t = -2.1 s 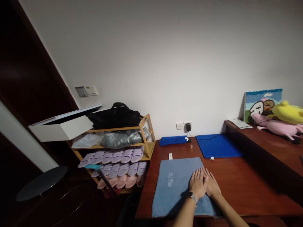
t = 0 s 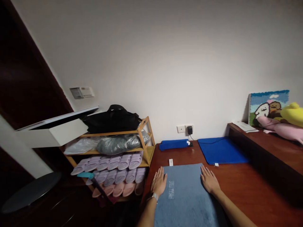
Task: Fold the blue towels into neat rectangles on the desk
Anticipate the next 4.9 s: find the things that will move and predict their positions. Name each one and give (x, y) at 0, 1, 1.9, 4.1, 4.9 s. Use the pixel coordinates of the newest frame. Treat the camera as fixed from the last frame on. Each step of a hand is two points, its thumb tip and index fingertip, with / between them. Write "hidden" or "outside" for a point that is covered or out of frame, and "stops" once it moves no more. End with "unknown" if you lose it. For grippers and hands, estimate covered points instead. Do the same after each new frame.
grey-blue towel: (186, 195) (184, 189) (178, 185) (185, 197) outside
folded bright blue towel: (222, 151) (222, 151) (221, 153) (253, 206) (253, 206)
left hand: (166, 175)/(164, 168) (165, 174)/(162, 167) (157, 189)/(157, 179) (144, 169)/(147, 162) (181, 170)/(177, 171)
right hand: (202, 175)/(202, 167) (200, 169)/(199, 162) (217, 167)/(217, 160) (212, 164)/(206, 156) outside/(300, 174)

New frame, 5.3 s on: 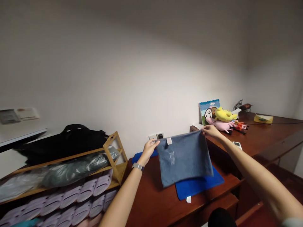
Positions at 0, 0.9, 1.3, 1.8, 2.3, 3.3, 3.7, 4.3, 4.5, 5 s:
grey-blue towel: (184, 158) (196, 167) (196, 172) (194, 173) (192, 167) (187, 150) stops
long bright blue towel: (139, 158) (139, 158) (139, 158) (139, 158) (139, 158) (139, 158) (139, 158) (143, 158) (140, 163) (144, 198)
left hand: (161, 141)/(158, 141) (179, 188)/(182, 186) (179, 201)/(184, 198) (182, 173)/(179, 166) (157, 179)/(157, 174) (137, 190)/(138, 183) (138, 191)/(138, 184) (138, 194)/(139, 185) (138, 194)/(139, 185) (142, 195)/(146, 197)
right hand: (199, 130)/(201, 132) (224, 171)/(222, 171) (226, 180)/(223, 180) (197, 172)/(197, 166) (188, 180)/(186, 171) (183, 161)/(181, 155) (183, 160)/(182, 155) (159, 157)/(158, 154) (155, 169)/(155, 168) (156, 205)/(156, 213)

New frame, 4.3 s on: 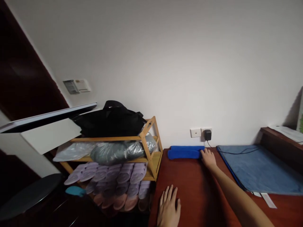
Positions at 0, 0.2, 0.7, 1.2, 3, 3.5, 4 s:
long bright blue towel: (185, 154) (183, 163) outside outside hidden outside outside
left hand: (177, 200)/(177, 186) (177, 201)/(177, 187) (191, 223)/(194, 225) outside outside/(119, 210) outside unknown
right hand: (203, 158)/(200, 151) (200, 175)/(199, 173) outside outside unknown

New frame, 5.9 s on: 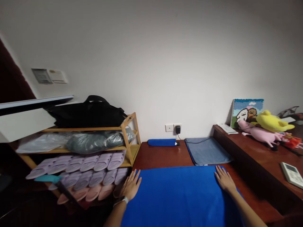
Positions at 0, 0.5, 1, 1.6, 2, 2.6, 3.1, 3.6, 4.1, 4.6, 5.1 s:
long bright blue towel: (180, 195) (182, 198) (186, 198) (179, 193) (183, 198) (182, 195) (180, 197) (185, 201) stops
left hand: (140, 179)/(139, 171) (140, 180)/(140, 172) (140, 180)/(139, 172) (139, 179)/(139, 171) (140, 179)/(139, 172) (140, 179)/(139, 171) (139, 179)/(138, 171) (143, 206)/(143, 192) (142, 204)/(143, 191) (134, 211)/(136, 196) (134, 211)/(135, 196)
right hand: (216, 175)/(216, 168) (217, 174)/(216, 168) (171, 180)/(172, 170) (218, 174)/(216, 168) (200, 175)/(199, 168) (205, 177)/(204, 169) (215, 174)/(216, 167) (155, 203)/(158, 188) (230, 199)/(228, 189) (209, 195)/(209, 183) (167, 204)/(169, 189)

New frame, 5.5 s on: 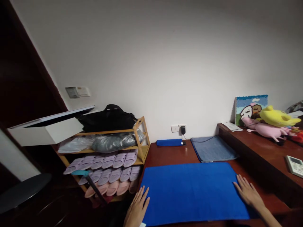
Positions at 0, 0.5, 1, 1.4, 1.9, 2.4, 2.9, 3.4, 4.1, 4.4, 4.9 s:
long bright blue towel: (191, 192) (193, 191) (192, 189) (188, 188) (189, 190) (194, 189) (191, 190) (194, 187) (190, 182) (194, 184) (190, 188)
left hand: (148, 199)/(148, 187) (150, 175)/(150, 170) (152, 173)/(151, 167) (151, 173)/(150, 167) (152, 174)/(151, 168) (152, 174)/(151, 168) (152, 173)/(151, 167) (152, 173)/(151, 167) (150, 173)/(149, 166) (170, 169)/(170, 167) (257, 210)/(258, 210)
right hand: (234, 186)/(233, 179) (238, 190)/(236, 181) (186, 172)/(185, 164) (223, 169)/(223, 164) (224, 170)/(222, 164) (187, 173)/(187, 166) (227, 170)/(227, 165) (180, 174)/(179, 166) (227, 166)/(225, 161) (229, 165)/(226, 161) (231, 164)/(227, 163)

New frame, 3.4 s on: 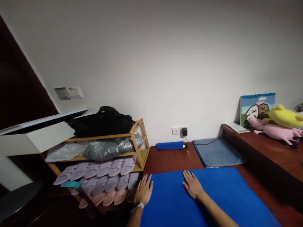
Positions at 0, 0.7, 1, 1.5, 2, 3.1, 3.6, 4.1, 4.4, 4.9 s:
long bright blue towel: (199, 197) (194, 191) (199, 193) (194, 198) (188, 200) (170, 204) (166, 209) (163, 213) (155, 204) (189, 216)
left hand: (151, 182)/(150, 174) (150, 181)/(149, 173) (172, 178)/(172, 175) (272, 225)/(274, 224) unknown
right hand: (183, 182)/(182, 172) (235, 172)/(231, 166) (237, 170)/(232, 166) (238, 170)/(234, 167) (231, 169)/(229, 168) (148, 181)/(145, 181) (146, 180)/(144, 181) (159, 171)/(159, 170) (185, 157)/(184, 153) (220, 163)/(215, 159)

